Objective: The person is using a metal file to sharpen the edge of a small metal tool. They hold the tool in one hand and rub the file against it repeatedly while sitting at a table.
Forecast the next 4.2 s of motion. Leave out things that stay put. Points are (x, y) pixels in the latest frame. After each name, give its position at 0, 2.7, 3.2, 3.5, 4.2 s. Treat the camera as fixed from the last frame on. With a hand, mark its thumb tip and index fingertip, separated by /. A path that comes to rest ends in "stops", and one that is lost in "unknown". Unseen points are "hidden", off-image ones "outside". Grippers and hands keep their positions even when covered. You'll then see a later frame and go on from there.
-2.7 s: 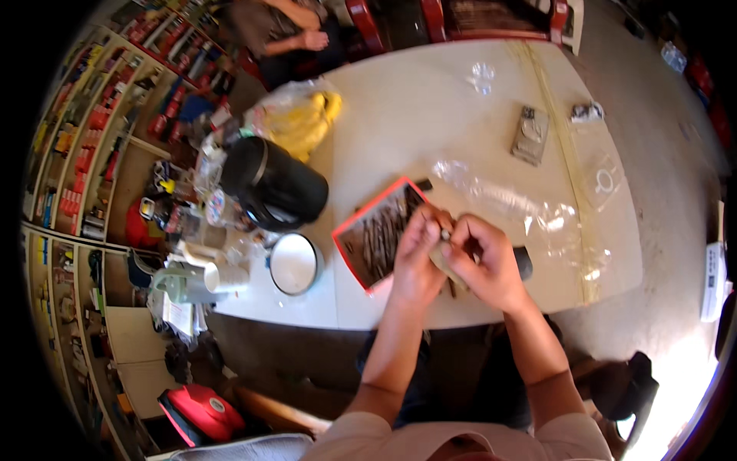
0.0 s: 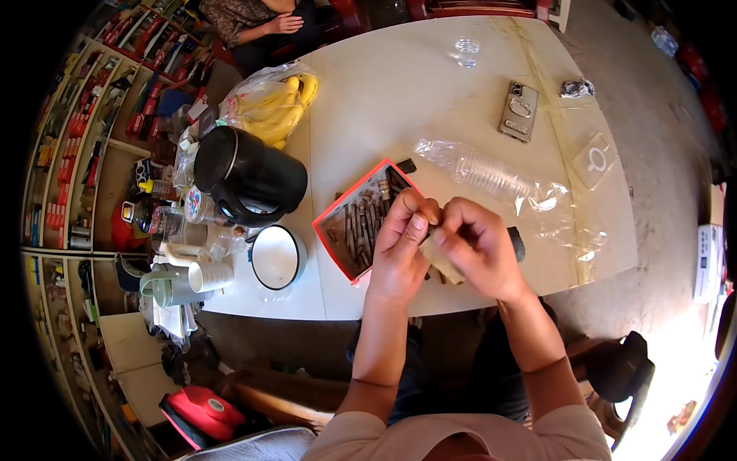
small dark metal tool bit: (431, 227) (420, 226) (402, 215) (419, 218) (448, 231)
folded tan and gray sandpaper piece: (442, 256) (440, 249) (426, 264) (461, 245) (486, 228)
left hand: (420, 217)/(426, 223) (400, 213)/(417, 220) (387, 214)/(401, 207) (416, 232)/(413, 210) (455, 244)/(450, 219)
right hand: (436, 237)/(457, 242) (439, 246)/(452, 240) (433, 255)/(438, 252) (460, 231)/(460, 222) (497, 213)/(483, 208)

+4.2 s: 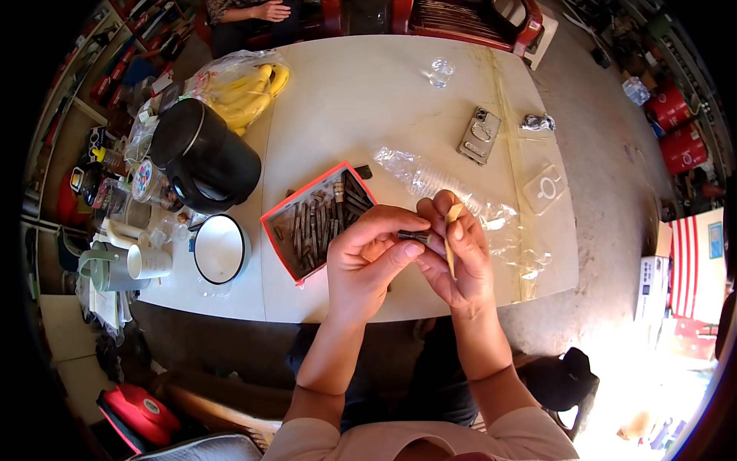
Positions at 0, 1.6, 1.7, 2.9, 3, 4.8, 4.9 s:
small dark metal tool bit: (413, 235) (404, 224) (412, 226) (429, 230) (420, 226) (404, 228) (402, 225)
folded tan and gray sandpaper piece: (451, 234) (426, 233) (434, 227) (450, 206) (459, 210) (425, 232) (423, 232)
left hand: (419, 248)/(416, 223) (415, 232)/(413, 217) (415, 231)/(413, 216) (426, 232)/(423, 218) (414, 229)/(421, 218) (402, 231)/(400, 220) (401, 228)/(398, 219)
right hand: (465, 221)/(449, 216) (431, 215)/(429, 208) (435, 212)/(432, 205) (446, 197)/(443, 198) (460, 198)/(455, 195) (422, 223)/(425, 222) (422, 222)/(426, 221)

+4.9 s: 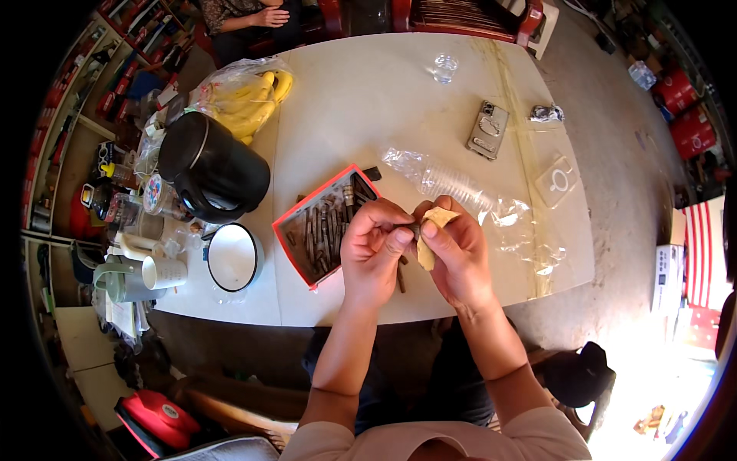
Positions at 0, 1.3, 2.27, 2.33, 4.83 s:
folded tan and gray sandpaper piece: (431, 234) (421, 222) (433, 229) (434, 215) (428, 219)
right hand: (430, 224)/(434, 223) (420, 216)/(421, 214) (431, 216)/(433, 218) (431, 213)/(432, 214) (429, 211)/(426, 205)

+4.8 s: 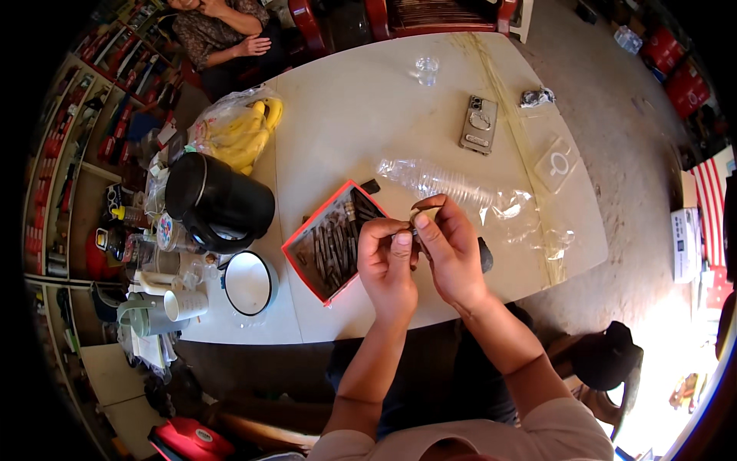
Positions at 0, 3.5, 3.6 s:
folded tan and gray sandpaper piece: (421, 226) (437, 245) (436, 244)
left hand: (403, 231)/(402, 230) (406, 252)/(407, 233) (407, 250)/(408, 231)
right hand: (420, 218)/(418, 212) (432, 244)/(437, 225) (434, 242)/(438, 225)

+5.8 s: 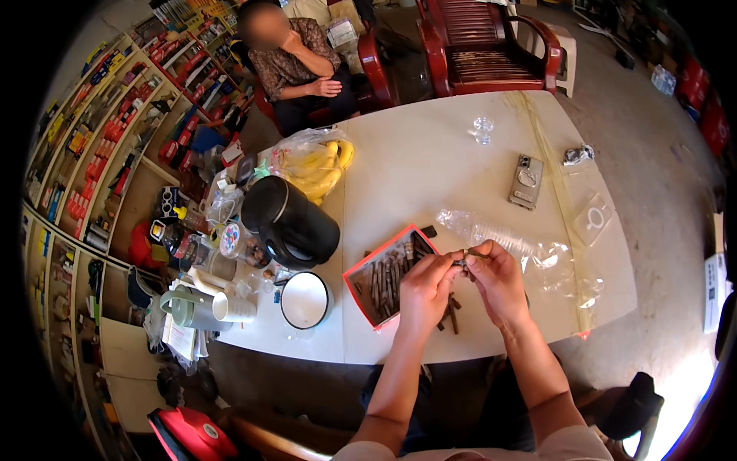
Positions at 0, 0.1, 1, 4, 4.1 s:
small dark metal tool bit: (459, 263) (460, 267) (454, 265) (450, 285) (449, 290)
folded tan and gray sandpaper piece: (472, 257) (475, 258) (470, 259) (483, 265) (481, 269)
left hand: (455, 271)/(455, 258) (452, 271)/(455, 257) (452, 271)/(449, 262) (454, 287)/(454, 272) (452, 292)/(454, 277)
right hand: (471, 261)/(472, 259) (471, 259)/(471, 257) (467, 258)/(464, 255) (488, 258)/(476, 258) (488, 266)/(480, 262)

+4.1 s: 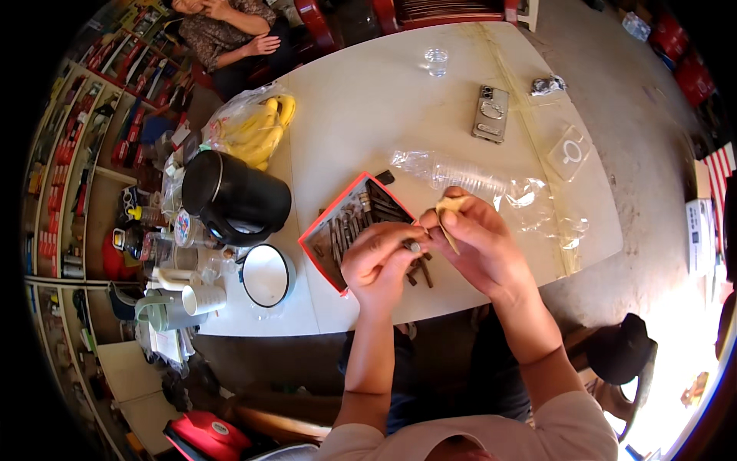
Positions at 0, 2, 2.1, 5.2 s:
small dark metal tool bit: (411, 245) hidden hidden (397, 277)
folded tan and gray sandpaper piece: (447, 219) (444, 278) (440, 278) (411, 269)
left hand: (416, 247)/(415, 230) (402, 290)/(417, 288) (405, 291)/(417, 284) (414, 279)/(404, 257)
right hand: (455, 215)/(444, 210) (461, 268)/(457, 264) (458, 268)/(453, 263) (417, 270)/(407, 261)

